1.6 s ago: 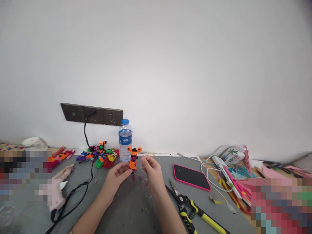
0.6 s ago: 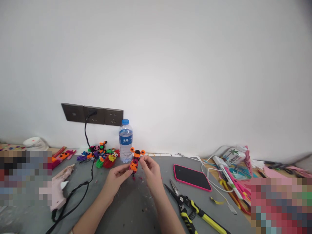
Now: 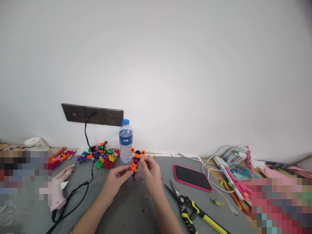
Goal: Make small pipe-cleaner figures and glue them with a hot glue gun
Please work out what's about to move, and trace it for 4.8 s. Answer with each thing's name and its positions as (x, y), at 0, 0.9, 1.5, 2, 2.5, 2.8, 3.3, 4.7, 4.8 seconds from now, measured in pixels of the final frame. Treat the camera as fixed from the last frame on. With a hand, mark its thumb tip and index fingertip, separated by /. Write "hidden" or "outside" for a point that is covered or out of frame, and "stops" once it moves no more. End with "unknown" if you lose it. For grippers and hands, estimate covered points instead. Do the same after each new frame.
left hand: (134, 171)/(135, 167) (134, 172)/(135, 169) (134, 172)/(134, 170) (134, 172)/(135, 170) (133, 172)/(134, 170) (133, 172)/(134, 171) (133, 172)/(134, 172) stops

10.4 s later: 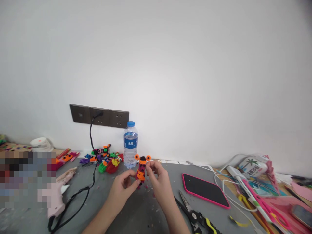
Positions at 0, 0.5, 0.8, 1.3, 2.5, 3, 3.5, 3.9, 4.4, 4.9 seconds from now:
orange, magenta and black pipe-cleaner figure: (142, 169) (142, 169) (142, 169) (142, 169) (139, 160) (149, 154) (149, 154) (147, 155) (145, 156) (145, 156)
left hand: (140, 179)/(139, 180) (139, 179)/(138, 180) (139, 180)/(138, 180) (139, 180)/(138, 180) (137, 173)/(137, 170) (136, 183)/(141, 185) (135, 184)/(138, 188) (132, 178)/(135, 182) (133, 172)/(134, 175) (133, 170)/(132, 172)
right hand: (148, 165)/(147, 169) (147, 165)/(146, 169) (147, 165)/(146, 169) (147, 165)/(146, 169) (138, 170)/(136, 169) (147, 163)/(146, 163) (146, 163)/(145, 163) (145, 164)/(144, 163) stops

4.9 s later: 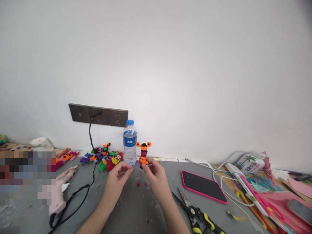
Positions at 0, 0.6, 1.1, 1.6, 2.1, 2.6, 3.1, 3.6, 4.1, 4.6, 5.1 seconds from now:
orange, magenta and black pipe-cleaner figure: (144, 154) (142, 156) (140, 157) (136, 159) (136, 161) (138, 158) (135, 158) stops
left hand: (133, 168)/(131, 170) (130, 164)/(130, 166) (129, 162)/(128, 165) (130, 163)/(127, 165) (131, 165)/(123, 170) (133, 168)/(126, 172) (135, 169)/(129, 172) (135, 169)/(132, 172) (135, 172)/(133, 175) stops

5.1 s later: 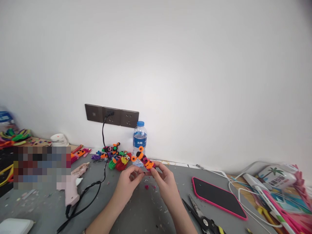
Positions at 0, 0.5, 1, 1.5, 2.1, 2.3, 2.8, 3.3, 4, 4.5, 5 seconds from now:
orange, magenta and black pipe-cleaner figure: (144, 160) (144, 160) (144, 160) (146, 160) (167, 153) (164, 153) (158, 155) (145, 162) (143, 162) stops
left hand: (145, 173)/(144, 176) (144, 172)/(144, 175) (142, 175)/(144, 178) (142, 167)/(141, 173) (145, 172)/(144, 178) (145, 172)/(144, 178) (142, 168)/(141, 172) (141, 165)/(140, 170) stops
right hand: (151, 166)/(148, 164) (150, 166)/(147, 164) (151, 166)/(149, 164) (152, 165)/(149, 163) (171, 157)/(171, 161) (169, 157)/(169, 160) (164, 161)/(162, 164) (152, 167)/(152, 170) (150, 168)/(150, 171) stops

